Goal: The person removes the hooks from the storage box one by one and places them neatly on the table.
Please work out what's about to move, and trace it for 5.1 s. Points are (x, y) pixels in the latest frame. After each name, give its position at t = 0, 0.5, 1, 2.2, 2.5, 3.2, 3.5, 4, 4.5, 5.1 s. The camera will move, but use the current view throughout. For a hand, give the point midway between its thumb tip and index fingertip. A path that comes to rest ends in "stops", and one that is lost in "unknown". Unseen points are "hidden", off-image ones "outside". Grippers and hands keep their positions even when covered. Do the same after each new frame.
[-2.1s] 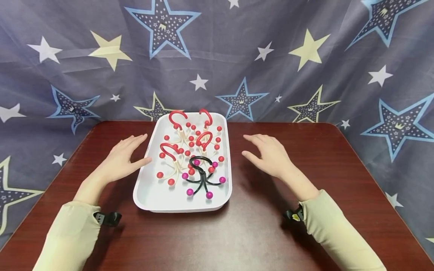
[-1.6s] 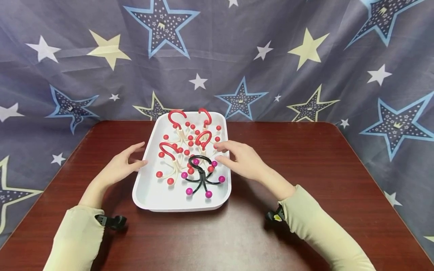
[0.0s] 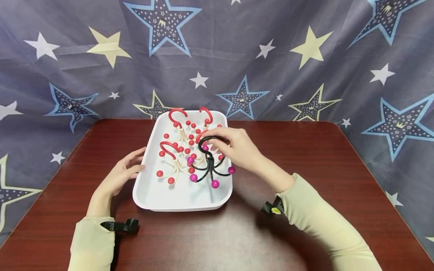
black hook with magenta tips: (210, 161) (240, 139) (251, 133) stops
red and cream hook: (203, 148) (203, 148) (203, 148) (203, 148) (203, 148) (203, 148) (203, 148) (204, 150) (204, 148) (215, 138)
right hand: (202, 140) (234, 117) (247, 111) (249, 113) (246, 108) (212, 125) (202, 134) (196, 136) (199, 132) (213, 122)

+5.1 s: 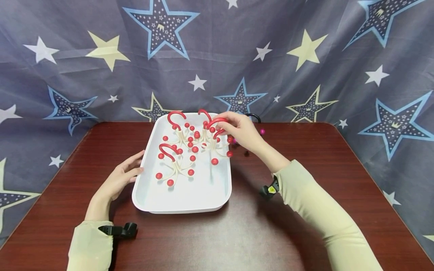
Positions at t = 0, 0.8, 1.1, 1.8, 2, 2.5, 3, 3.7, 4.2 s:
red and cream hook: (214, 139) (247, 138) (262, 136) (283, 132) (284, 131) (281, 130) (278, 131) (275, 133) (275, 133)
right hand: (211, 123) (248, 120) (264, 119) (281, 114) (283, 112) (279, 112) (276, 113) (272, 117) (272, 110)

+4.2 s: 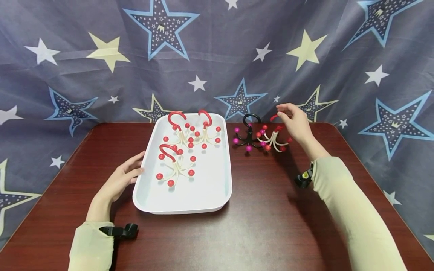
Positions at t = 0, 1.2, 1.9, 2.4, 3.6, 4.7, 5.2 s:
red and cream hook: (176, 164) (176, 164) (176, 164) (175, 164) (191, 155) (233, 147) (249, 147)
right hand: (272, 110) (198, 123) (164, 143) (160, 148) (183, 135) (233, 124) (250, 126)

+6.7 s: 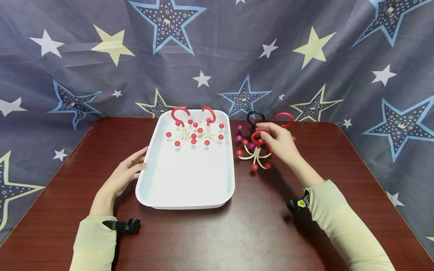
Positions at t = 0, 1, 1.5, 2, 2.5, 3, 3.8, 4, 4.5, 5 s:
red and cream hook: (208, 127) (208, 127) (209, 127) (209, 128) (210, 125) (216, 123) (251, 128) (261, 131) (280, 141) (292, 147)
right hand: (254, 129) (213, 114) (208, 114) (207, 114) (211, 108) (220, 104) (261, 104) (273, 106) (293, 119) (299, 128)

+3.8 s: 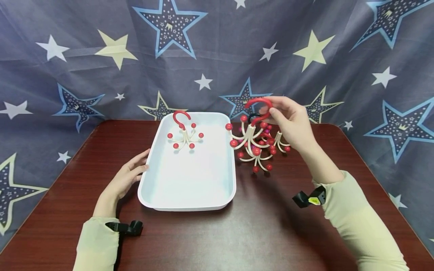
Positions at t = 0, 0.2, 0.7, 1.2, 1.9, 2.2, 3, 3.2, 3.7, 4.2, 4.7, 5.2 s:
red and cream hook: (252, 129) (262, 132) (281, 142) (292, 148) (289, 154) stops
right hand: (261, 106) (273, 107) (293, 120) (300, 129) (296, 138) (298, 140) (257, 118) (241, 116) (211, 115) (192, 115) (181, 114) (181, 115)

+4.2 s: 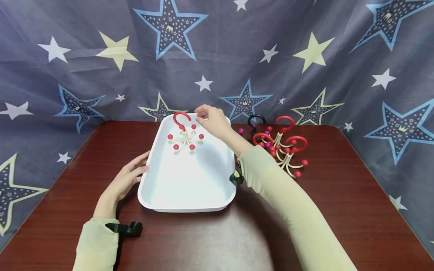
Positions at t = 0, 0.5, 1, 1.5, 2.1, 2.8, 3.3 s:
red and cream hook: (184, 132) (184, 133) (186, 133) (187, 134) (198, 135) (227, 146) (249, 160)
right hand: (192, 116) (181, 115) (181, 116) (186, 117) (198, 116) (231, 125) (256, 139)

